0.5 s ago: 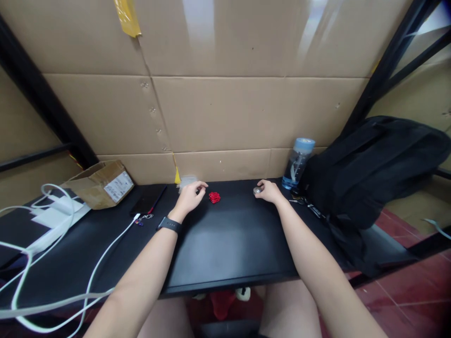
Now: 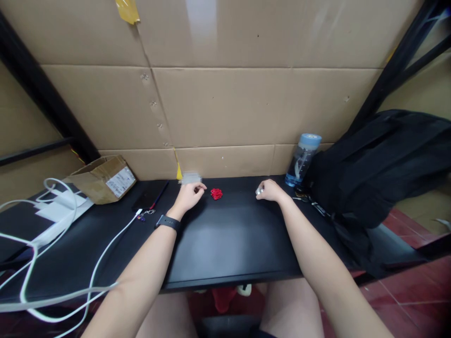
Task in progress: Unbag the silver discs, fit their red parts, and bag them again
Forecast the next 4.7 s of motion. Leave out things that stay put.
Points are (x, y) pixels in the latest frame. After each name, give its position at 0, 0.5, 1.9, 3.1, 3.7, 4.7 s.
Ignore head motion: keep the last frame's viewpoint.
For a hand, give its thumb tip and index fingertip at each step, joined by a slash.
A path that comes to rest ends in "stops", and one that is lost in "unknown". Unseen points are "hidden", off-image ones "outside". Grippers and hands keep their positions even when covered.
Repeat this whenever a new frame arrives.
stack of silver discs: (259, 192) (260, 191) (262, 189) (269, 185) (255, 192) (260, 194)
right hand: (258, 198)/(259, 193) (259, 199)/(258, 192) (257, 186)/(257, 182) (261, 176)/(269, 179) (255, 198)/(252, 194) (259, 202)/(258, 198)

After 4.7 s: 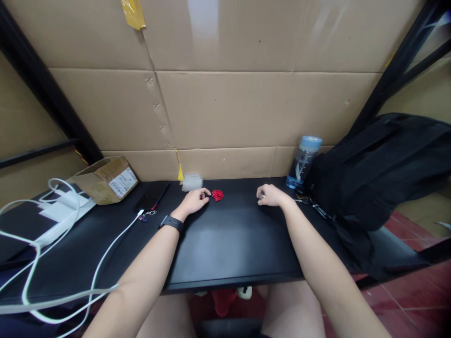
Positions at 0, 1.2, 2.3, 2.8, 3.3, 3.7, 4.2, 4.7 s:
stack of silver discs: (261, 195) (265, 187) stops
left hand: (207, 199)/(210, 196) (207, 200)/(211, 196) (208, 209)/(205, 198) (208, 209)/(204, 197) (215, 202)/(215, 186) (219, 200)/(218, 196) (223, 200)/(222, 199) (223, 199)/(223, 201)
right hand: (260, 204)/(259, 200) (261, 189)/(263, 181) (263, 202)/(276, 195) (264, 201)/(273, 192) (264, 186)/(266, 181) stops

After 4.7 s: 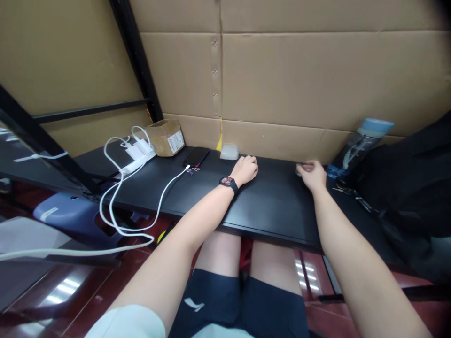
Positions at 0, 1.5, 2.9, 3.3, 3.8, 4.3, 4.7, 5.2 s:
silver disc: hidden (290, 162) (266, 164) (268, 166) (270, 178) stops
small red peg: hidden hidden (259, 167) (264, 168) (270, 174) (274, 175) stops
left hand: (257, 170)/(256, 173) (257, 175)/(255, 178) (262, 166)/(262, 169) (265, 169)/(263, 171) (266, 174)/(268, 167) (252, 176)/(251, 173) (245, 173)/(249, 172) (251, 170)/(250, 171)
right hand: (297, 167)/(304, 164) (285, 165)/(292, 162) (265, 174)/(269, 165) (268, 168)/(266, 169) (271, 171)/(270, 174) (288, 167)/(288, 165) (298, 169)/(299, 168) (299, 167)/(303, 165)

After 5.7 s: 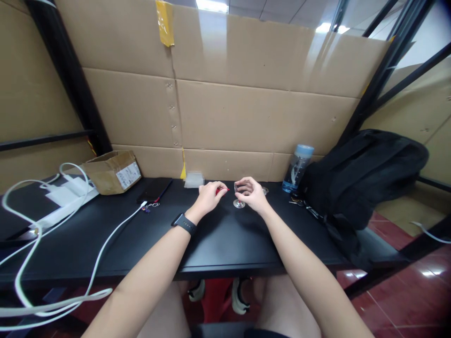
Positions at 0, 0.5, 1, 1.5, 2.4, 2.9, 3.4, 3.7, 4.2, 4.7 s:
silver disc: (239, 204) (239, 204) (239, 204) (239, 204) (235, 200) (232, 195) (231, 195) (230, 194) (233, 193) (235, 192)
silver disc: (235, 188) (230, 189) (231, 188) (230, 196) (228, 198) (229, 194) (230, 194) (230, 194) (232, 193) (234, 192)
left hand: (226, 189)/(227, 192) (227, 189)/(228, 191) (229, 189)/(229, 190) (230, 192)/(230, 189) (224, 196)/(225, 198) (228, 194)/(228, 194) (229, 195)/(229, 196) (224, 198)/(225, 196) (192, 190)/(194, 186) (188, 185)/(191, 183)
right hand: (236, 194)/(240, 184) (230, 197)/(234, 186) (231, 192)/(233, 190) (233, 192)/(234, 196) (240, 199)/(239, 201) (231, 192)/(234, 194) (231, 194)/(229, 188) (230, 200)/(230, 189) (231, 198)/(232, 188) (233, 196)/(234, 187)

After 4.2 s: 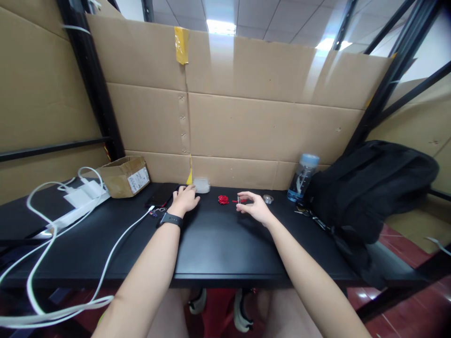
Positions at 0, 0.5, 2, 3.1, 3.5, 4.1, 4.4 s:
silver disc: (239, 201) (241, 200) (249, 195) (257, 219) (254, 217) (250, 213) (248, 209)
silver disc: (238, 201) (240, 200) (248, 195) (257, 219) (254, 217) (250, 213) (248, 209)
small red peg: (243, 200) (245, 200) (253, 194) (261, 217) (258, 215) (253, 209) hidden
small red peg: (235, 201) (236, 200) (245, 195) hidden hidden hidden hidden
small clear plastic bag: (201, 186) (201, 188) (234, 205) (246, 217) stops
left hand: (199, 196)/(200, 192) (195, 192)/(197, 189) (225, 201)/(228, 197) (249, 233)/(248, 216) (251, 232)/(251, 216) (249, 231)/(250, 207) (249, 231)/(249, 199)
right hand: (237, 206)/(238, 196) (239, 204)/(240, 194) (247, 198)/(248, 189) (260, 233)/(259, 225) (255, 231)/(256, 221) (251, 224)/(248, 212) (247, 217)/(249, 207)

